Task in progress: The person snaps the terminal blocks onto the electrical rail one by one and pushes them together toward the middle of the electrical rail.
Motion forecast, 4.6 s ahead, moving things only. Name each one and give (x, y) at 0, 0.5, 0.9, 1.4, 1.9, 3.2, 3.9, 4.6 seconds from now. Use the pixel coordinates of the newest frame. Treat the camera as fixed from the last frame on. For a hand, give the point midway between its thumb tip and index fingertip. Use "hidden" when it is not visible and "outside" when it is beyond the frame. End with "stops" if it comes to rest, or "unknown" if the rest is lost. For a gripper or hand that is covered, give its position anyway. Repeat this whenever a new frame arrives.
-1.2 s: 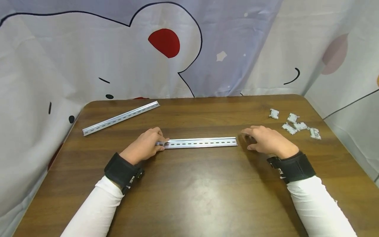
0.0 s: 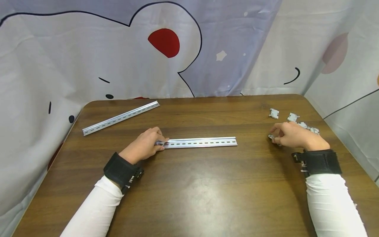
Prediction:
gray terminal block: (273, 138) (267, 135) (247, 138) (240, 140) (238, 139) (234, 140) (222, 140) (193, 141)
right hand: (267, 136) (262, 132) (243, 135) (236, 134) (234, 133) (233, 135) (220, 136) (191, 137)

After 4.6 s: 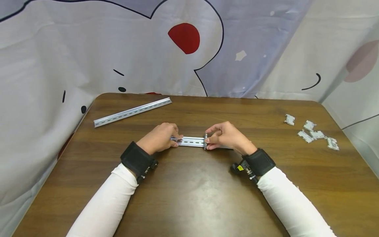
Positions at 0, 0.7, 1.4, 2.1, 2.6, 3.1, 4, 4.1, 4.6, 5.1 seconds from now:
gray terminal block: (306, 136) (306, 136) (306, 136) (306, 136) (303, 135) (306, 137) (295, 140) (293, 141) (278, 144) (264, 147)
right hand: (204, 137) (200, 137) (242, 129) (294, 121) (298, 133) (300, 128) (290, 136) (288, 137) (273, 141) (259, 144)

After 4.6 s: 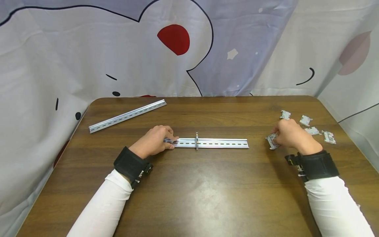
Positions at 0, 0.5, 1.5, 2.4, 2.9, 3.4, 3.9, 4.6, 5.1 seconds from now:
gray terminal block: (272, 141) (259, 145) (247, 141) (248, 141) (247, 142) (246, 142) (243, 141) (235, 142) (227, 142)
right hand: (268, 138) (254, 141) (243, 136) (245, 136) (245, 138) (242, 138) (241, 137) (234, 137) (226, 137)

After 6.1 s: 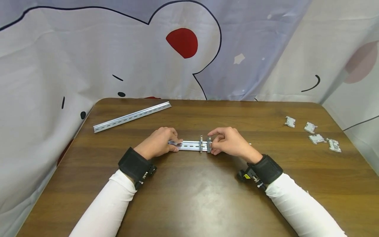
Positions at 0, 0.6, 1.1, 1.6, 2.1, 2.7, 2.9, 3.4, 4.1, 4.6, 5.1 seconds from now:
right hand: (208, 140) (202, 140) (205, 140) (227, 133) (254, 134) (282, 133) (287, 134) (299, 136) (302, 139) (301, 142) (303, 139)

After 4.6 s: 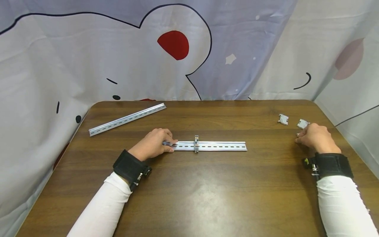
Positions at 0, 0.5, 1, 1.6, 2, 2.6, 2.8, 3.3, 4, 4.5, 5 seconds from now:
gray terminal block: hidden hidden (294, 136) (279, 137) (261, 142) (249, 144) (248, 145) (245, 144) (245, 143) (237, 144) (219, 143)
right hand: (294, 139) (296, 136) (291, 134) (273, 134) (256, 138) (245, 139) (245, 139) (243, 138) (244, 139) (236, 140) (218, 140)

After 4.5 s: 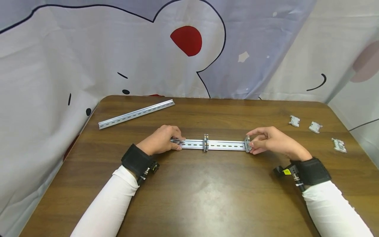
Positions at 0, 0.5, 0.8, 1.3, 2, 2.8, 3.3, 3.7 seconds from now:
silver slotted DIN rail: (214, 145) (214, 145) (214, 145) (214, 145) (214, 145) (214, 142) (215, 135) (212, 135)
gray terminal block: (248, 144) (229, 143) (218, 143) (209, 143) (207, 142) (209, 135) stops
left hand: (182, 144) (182, 144) (182, 144) (182, 144) (182, 144) (183, 141) (185, 134) (169, 126)
right hand: (245, 140) (226, 139) (216, 138) (209, 138) (208, 140) (238, 142) (238, 134) (208, 115)

